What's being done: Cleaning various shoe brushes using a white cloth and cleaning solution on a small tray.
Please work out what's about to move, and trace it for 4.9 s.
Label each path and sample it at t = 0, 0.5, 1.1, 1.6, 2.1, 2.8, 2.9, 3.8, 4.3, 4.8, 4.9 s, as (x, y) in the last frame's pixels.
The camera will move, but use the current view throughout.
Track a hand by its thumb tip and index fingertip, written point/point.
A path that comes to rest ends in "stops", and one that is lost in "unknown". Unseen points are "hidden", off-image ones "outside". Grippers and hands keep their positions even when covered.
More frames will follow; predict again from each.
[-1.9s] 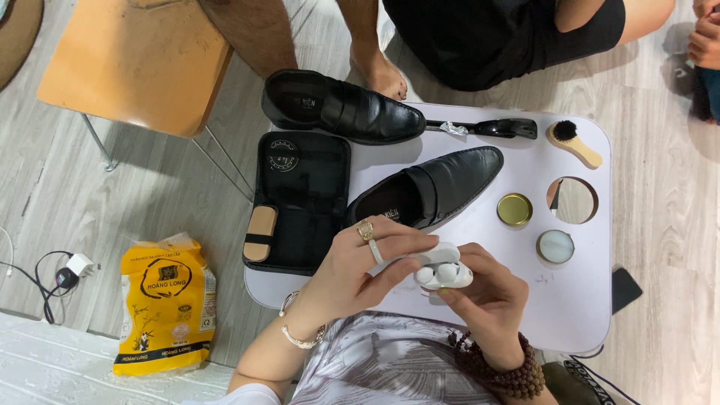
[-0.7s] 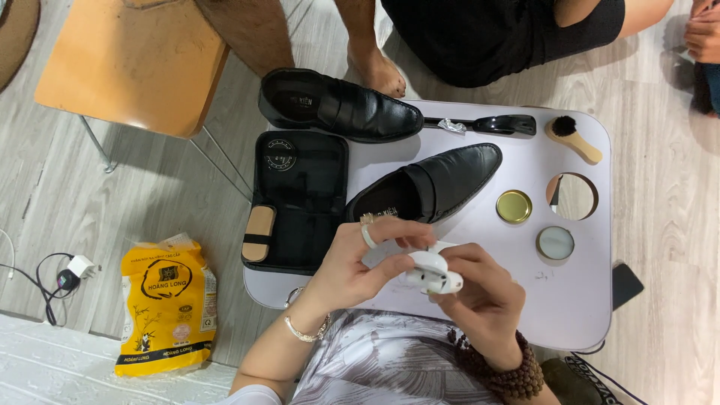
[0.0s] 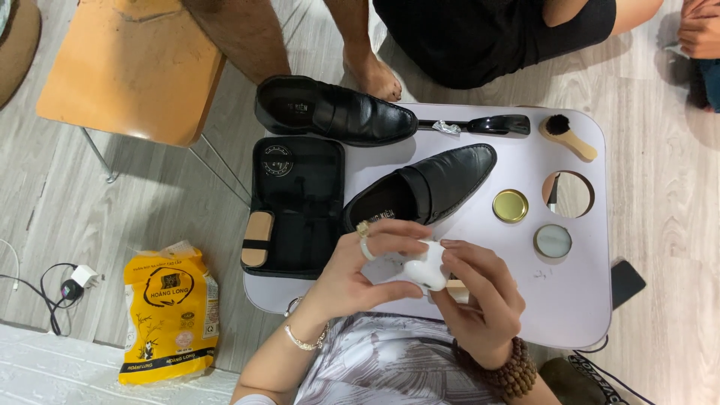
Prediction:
white earbuds case: (426, 268) (415, 263) (430, 273) (438, 271) (436, 272) (370, 217) (329, 165) (290, 102) hidden hidden hidden
left hand: (422, 301)/(425, 256) (406, 300)/(409, 250) (423, 308)/(417, 259) (422, 307)/(428, 270) (425, 304)/(429, 265) (372, 237)/(368, 193) (324, 171)/(335, 145) (287, 145)/(292, 113) (422, 291)/(432, 245) (424, 294)/(422, 241) (423, 293)/(422, 243)
right hand: (426, 280)/(443, 258) (429, 280)/(450, 257) (455, 290)/(453, 246) (451, 291)/(436, 260) (453, 290)/(435, 261) (467, 285)/(453, 261) (503, 280)/(491, 261) (480, 302)/(476, 278) (481, 310)/(469, 288) (484, 300)/(472, 278) (480, 300)/(472, 276)

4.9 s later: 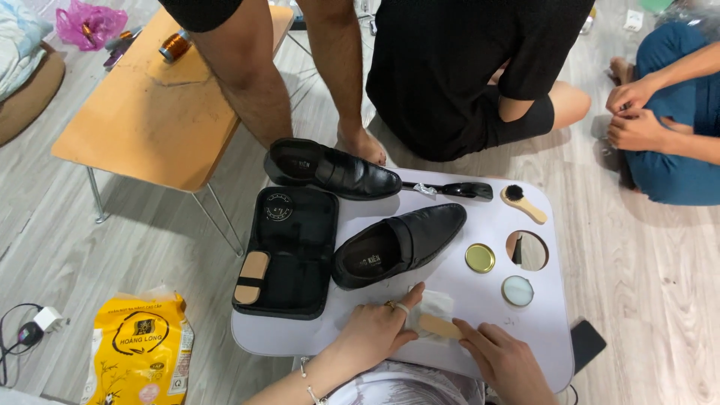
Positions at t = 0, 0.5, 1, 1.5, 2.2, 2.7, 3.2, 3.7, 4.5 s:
long wooden shoe brush: (448, 330) (451, 318) (454, 318) (448, 323) (451, 325) (431, 318) (481, 320) (450, 319) (431, 323)
left hand: (412, 334)/(413, 286) (412, 332)/(414, 277) (411, 330)/(415, 276) (413, 334)/(417, 277) (413, 336)/(414, 278) (414, 335)/(417, 278) (414, 334)/(417, 280) (412, 333)/(416, 279) (417, 356)/(417, 295)
right hand: (464, 345)/(456, 323) (471, 335)/(459, 308) (473, 334)/(463, 310) (462, 335)/(452, 311) (467, 338)/(459, 314) (443, 331)/(434, 305) (480, 337)/(481, 308) (461, 334)/(459, 309) (454, 339)/(443, 318)

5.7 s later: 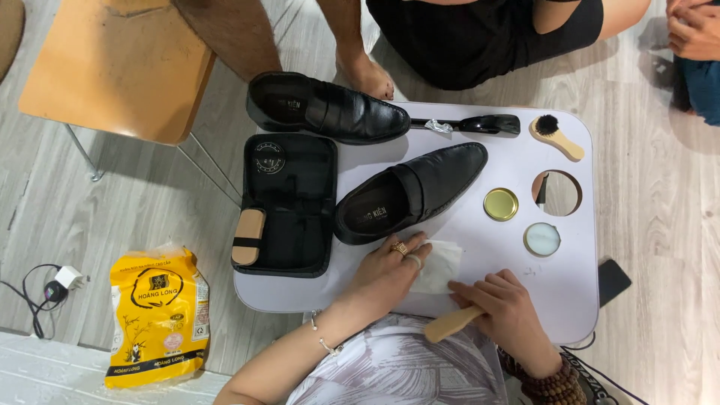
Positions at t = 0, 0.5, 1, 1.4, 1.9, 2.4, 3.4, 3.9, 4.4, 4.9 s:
long wooden shoe brush: (459, 321) (478, 280) (448, 269) (439, 272) (486, 296) (459, 264) (458, 241) (498, 222) (475, 226) (448, 237)
white cloth: (436, 267) (437, 254) (436, 251) (432, 250) (429, 273) (422, 249) (424, 227) (442, 216) (436, 217) (443, 211)
left hand: (416, 269)/(425, 249) (426, 276)/(428, 255) (412, 258)/(417, 242) (412, 259)/(411, 242) (431, 280)/(418, 268) (407, 246)/(425, 241) (408, 233)/(436, 212) (417, 224)/(439, 202) (421, 224)/(444, 199) (415, 222)/(439, 196)
right hand: (455, 300)/(451, 285) (482, 292)/(466, 264) (446, 260)/(449, 252) (454, 274)/(444, 242) (450, 285)/(447, 278) (472, 275)/(469, 246) (467, 263)/(475, 235) (510, 246)/(487, 227) (477, 247)/(490, 222) (457, 258)/(466, 233)

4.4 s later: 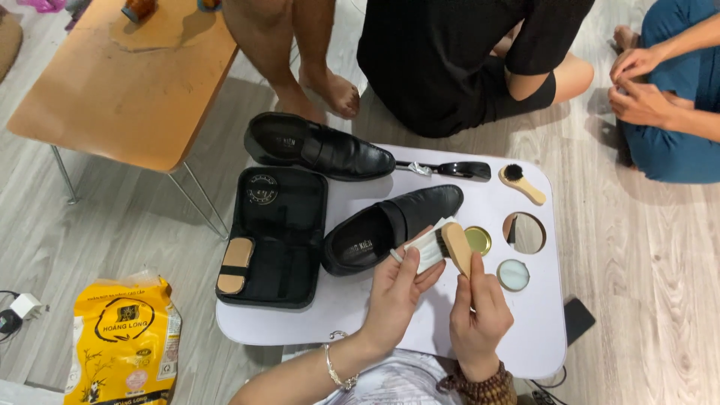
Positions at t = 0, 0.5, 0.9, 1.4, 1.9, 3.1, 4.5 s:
long wooden shoe brush: (461, 256) (437, 266) (445, 259) (431, 269) (459, 259) (448, 266) (447, 278)
left hand: (415, 253)/(434, 231) (409, 250)/(430, 228) (407, 247)/(433, 233) (409, 251)/(433, 235) (409, 249)/(438, 242) (406, 253)/(429, 243) (405, 253)/(434, 248)
right hand: (463, 276)/(474, 254) (445, 286)/(453, 263) (450, 281)/(460, 258) (437, 288)/(450, 268) (464, 280)/(476, 258) (460, 285)/(468, 266) (461, 291)/(460, 284)

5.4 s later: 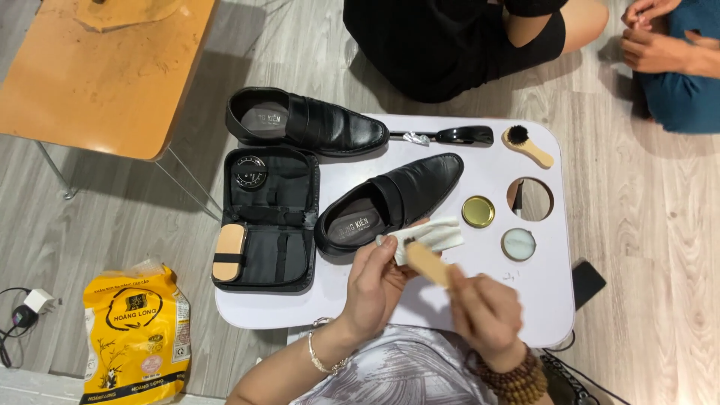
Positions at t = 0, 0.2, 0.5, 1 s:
white cloth: (428, 239) (429, 242) (420, 254) (411, 260)
left hand: (391, 242)/(426, 229) (397, 246)/(427, 244) (395, 248)/(421, 255) (392, 251)/(421, 253)
right hand: (451, 280)/(451, 270) (454, 273)/(453, 273) (461, 275)/(444, 261) (473, 279)/(457, 258)

